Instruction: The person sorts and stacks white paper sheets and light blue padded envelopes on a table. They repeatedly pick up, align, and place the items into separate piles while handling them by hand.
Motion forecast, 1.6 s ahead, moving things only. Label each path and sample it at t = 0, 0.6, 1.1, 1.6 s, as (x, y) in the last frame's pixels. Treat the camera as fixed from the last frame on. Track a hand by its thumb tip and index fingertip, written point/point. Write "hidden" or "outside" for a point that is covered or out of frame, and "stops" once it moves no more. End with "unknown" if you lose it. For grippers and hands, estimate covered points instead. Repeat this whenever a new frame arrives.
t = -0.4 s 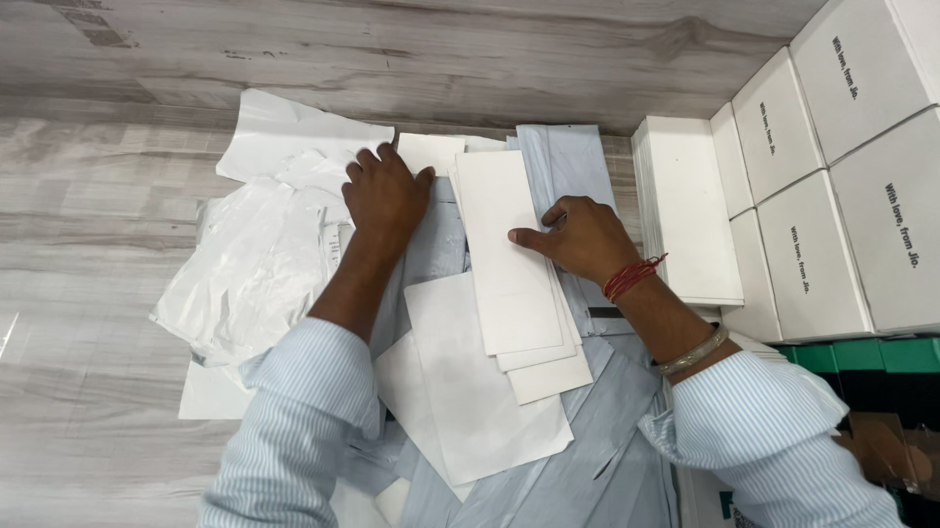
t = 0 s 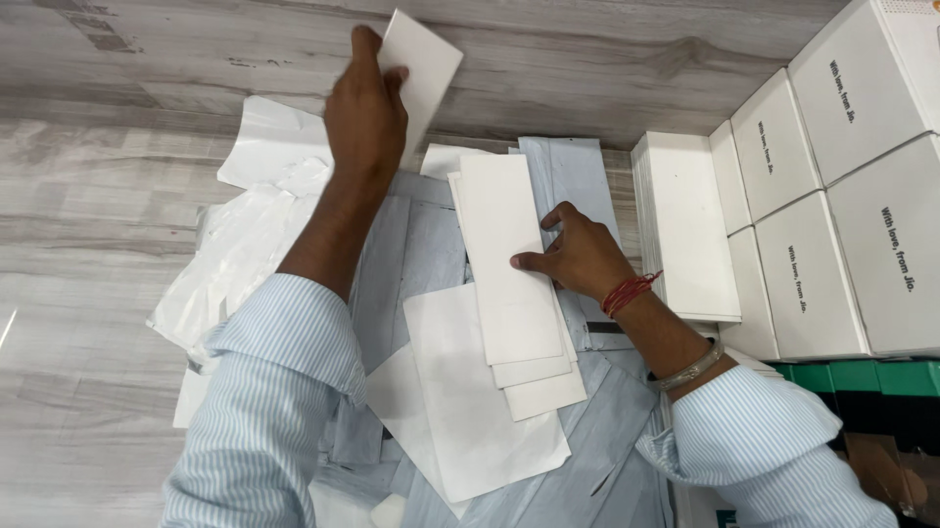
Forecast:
long white paper sheet: (414, 85) (482, 282) (519, 285) (558, 206)
stack of long white paper sheets: (514, 282) (529, 286) (515, 285) (551, 201)
left hand: (397, 63)/(378, 45) (471, 222)/(417, 201) (499, 216)/(479, 207) (463, 193)/(424, 158)
right hand: (513, 264)/(549, 228) (534, 224)/(551, 247) (520, 254)/(528, 243) (563, 203)/(566, 159)

